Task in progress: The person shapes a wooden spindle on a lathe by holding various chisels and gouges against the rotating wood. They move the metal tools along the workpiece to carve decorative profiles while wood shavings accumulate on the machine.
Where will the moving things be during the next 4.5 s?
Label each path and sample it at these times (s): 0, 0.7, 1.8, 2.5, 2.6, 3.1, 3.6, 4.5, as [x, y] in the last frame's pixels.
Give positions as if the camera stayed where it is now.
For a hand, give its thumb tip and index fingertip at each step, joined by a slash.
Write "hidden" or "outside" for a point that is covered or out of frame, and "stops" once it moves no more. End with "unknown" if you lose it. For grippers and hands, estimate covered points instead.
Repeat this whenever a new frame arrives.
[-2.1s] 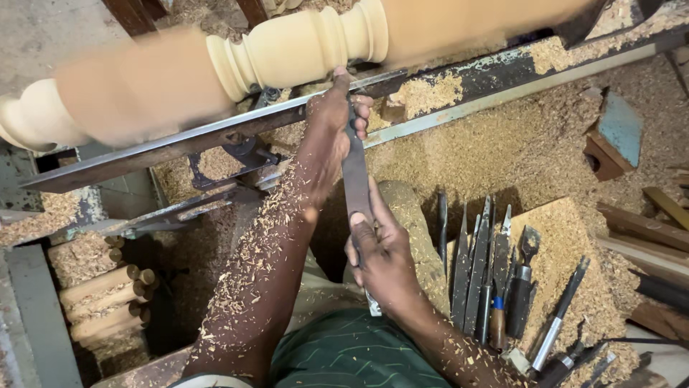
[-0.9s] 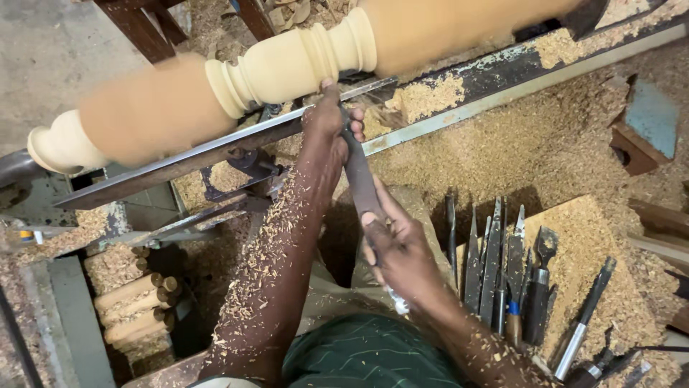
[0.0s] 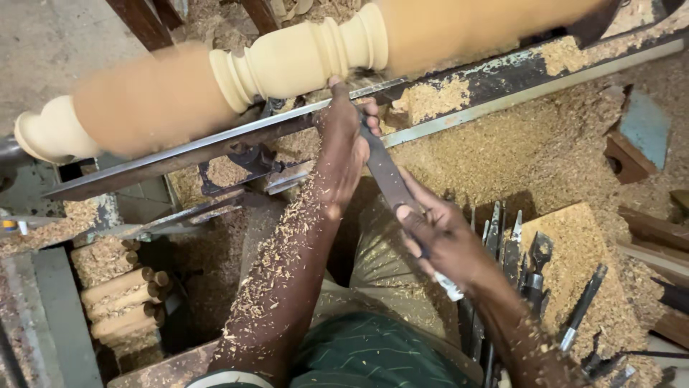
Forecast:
flat pointed steel chisel: [390, 181] [395, 183] [373, 189] [397, 200] [403, 210] [570, 295] stops
long round steel gouge: [450, 245] [450, 245] [450, 245] [450, 245] [450, 245] [450, 245] [449, 263] [375, 217]
left hand: [333, 77]/[361, 94] [326, 81]/[346, 89] [337, 79]/[355, 87] [332, 96]/[367, 114] [351, 124]/[372, 140] [359, 245]/[363, 229] [370, 242]/[374, 235] [326, 127]/[356, 138]
right hand: [404, 216]/[402, 166] [408, 210]/[403, 162] [376, 225]/[385, 177] [414, 225]/[414, 180] [422, 242]/[420, 215] [566, 308]/[568, 311] [445, 272]/[450, 276] [405, 291]/[404, 252]

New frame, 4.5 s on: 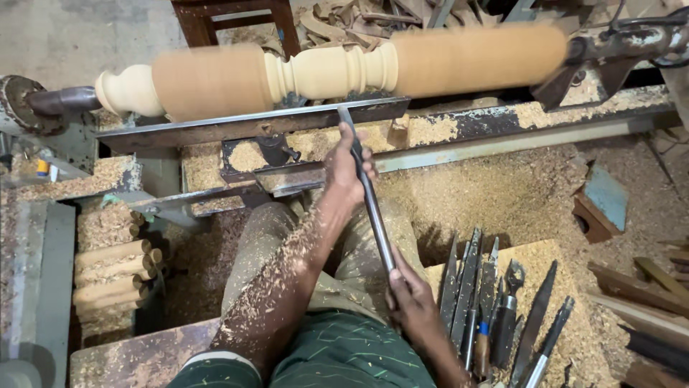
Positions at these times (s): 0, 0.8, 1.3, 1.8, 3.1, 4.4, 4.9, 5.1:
long round steel gouge: [371, 205] [371, 186] [371, 186] [368, 190] [372, 188] [381, 186] [392, 183] [394, 180]
left hand: [342, 125]/[364, 138] [342, 91]/[351, 110] [331, 96]/[340, 105] [342, 94]/[351, 112] [339, 91]/[349, 105] [348, 90]/[354, 100] [348, 92]/[354, 101] [334, 93]/[344, 101]
right hand: [391, 272]/[393, 241] [392, 250]/[394, 224] [395, 252]/[396, 222] [383, 253]/[387, 224] [390, 251]/[391, 222] [406, 257]/[405, 226] [425, 241]/[422, 216] [436, 231]/[427, 206]

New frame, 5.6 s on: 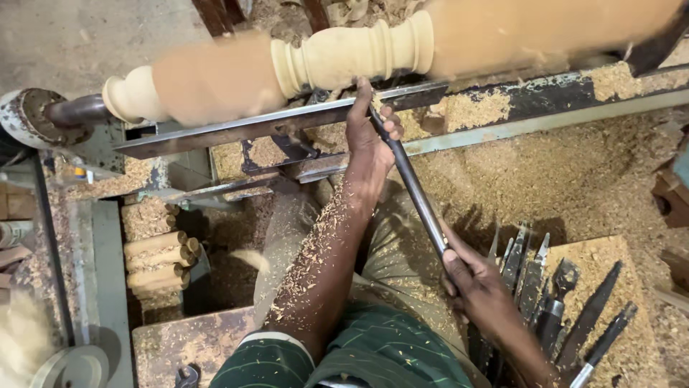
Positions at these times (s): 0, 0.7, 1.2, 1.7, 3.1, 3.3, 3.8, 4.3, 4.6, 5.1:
long round steel gouge: [413, 189] [408, 186] [426, 177] [407, 189] [406, 191] [421, 185] [416, 190] [396, 196] [410, 190] [427, 179]
left hand: [361, 78]/[371, 89] [374, 74]/[383, 84] [364, 77]/[375, 88] [374, 75]/[382, 88] [379, 71]/[387, 90] [377, 73]/[387, 85] [381, 74]/[389, 84] [388, 75]/[393, 90] [387, 73]/[395, 87] [380, 74]/[392, 86]
right hand: [446, 262]/[445, 223] [429, 265]/[434, 229] [469, 251]/[464, 214] [429, 271]/[433, 235] [419, 269]/[425, 230] [449, 260]/[452, 224] [437, 267]/[441, 226] [396, 271]/[411, 235] [418, 265]/[428, 230] [459, 257]/[457, 218]

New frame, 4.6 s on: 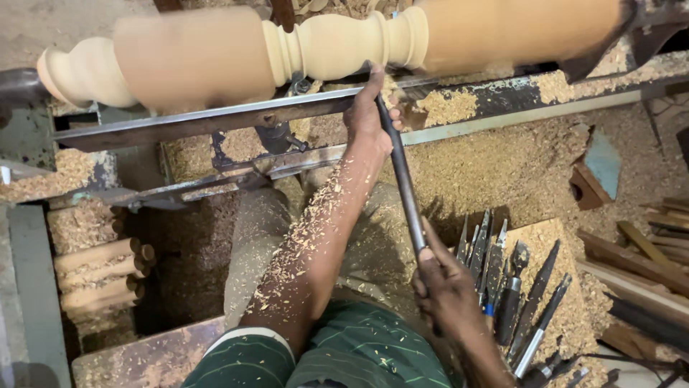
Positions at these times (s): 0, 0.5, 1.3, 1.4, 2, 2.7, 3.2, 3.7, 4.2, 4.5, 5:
long round steel gouge: [405, 183] [420, 172] [398, 181] [393, 187] [387, 190] [406, 180] [410, 178] [408, 180] [391, 186] [382, 178] [461, 257]
left hand: [378, 67]/[383, 82] [371, 67]/[380, 80] [343, 77]/[350, 82] [339, 78]/[346, 83] [336, 76]/[345, 83] [348, 71]/[356, 82] [350, 76]/[352, 85] [362, 69]/[360, 81] [368, 65]/[367, 78] [369, 63]/[373, 80] [365, 60]/[373, 26]
right hand: [420, 256]/[424, 222] [454, 245]/[448, 209] [431, 263]/[427, 225] [421, 267]/[419, 227] [411, 271]/[412, 229] [439, 255]/[434, 219] [445, 258]/[438, 222] [437, 264]/[431, 224] [399, 270]/[407, 227] [383, 267]/[391, 232] [448, 308]/[443, 316]

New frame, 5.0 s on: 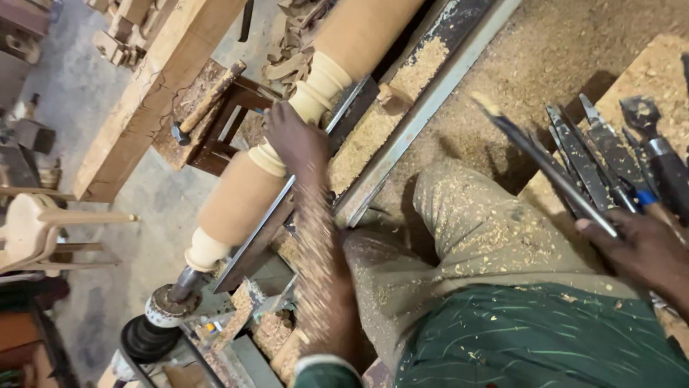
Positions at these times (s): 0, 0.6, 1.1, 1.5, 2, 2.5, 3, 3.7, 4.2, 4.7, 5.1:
long round steel gouge: [551, 170] [541, 202] [506, 174] stops
wide chisel with black handle: [659, 148] [659, 148] [659, 148] [659, 148] [659, 148] [659, 148] [659, 148] [659, 148] [657, 148] [607, 140] [392, 166]
left hand: [309, 117]/[291, 98] [313, 110]/[310, 108] [441, 195]/[438, 191] [440, 207]/[440, 201] [436, 209]/[438, 199] [436, 210]/[440, 196] outside [549, 369]/[548, 361] [447, 258]/[451, 253] [459, 228]/[455, 224] [361, 151]/[377, 157]
right hand: [580, 229]/[591, 240] [585, 261]/[596, 260] [456, 280]/[432, 247] [380, 315]/[355, 281] [365, 320]/[357, 307] [367, 269]/[364, 255] [411, 209]/[389, 189] outside [673, 178]/outside [610, 176]/[610, 137] [411, 193]/[393, 155]

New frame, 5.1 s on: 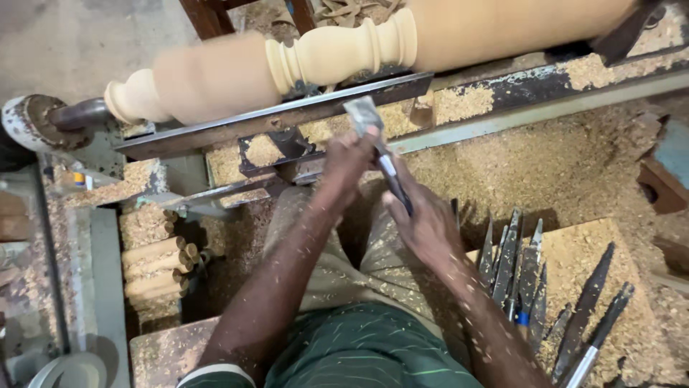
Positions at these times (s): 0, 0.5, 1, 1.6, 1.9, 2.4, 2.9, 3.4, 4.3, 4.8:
wide chisel with black handle: [386, 165] [381, 129] [389, 121] [393, 125] [392, 118] [386, 122] [373, 129] [375, 127] [350, 139] [335, 141]
left hand: [374, 132]/[381, 148] [356, 100]/[349, 104] [362, 93]/[368, 115] [366, 91]/[348, 115] [364, 88]/[373, 108] [361, 91]/[357, 109] [351, 96]/[355, 112] [355, 97]/[368, 109] [345, 108]/[356, 110] [336, 106]/[346, 112]
right hand: [389, 201]/[400, 159] [386, 144]/[388, 115] [400, 141]/[398, 108] [396, 140]/[398, 105] [400, 140]/[401, 108] [390, 142]/[397, 112] [374, 153]/[383, 118] [382, 138]/[377, 109] [341, 157]/[352, 127] [320, 159]/[340, 126]

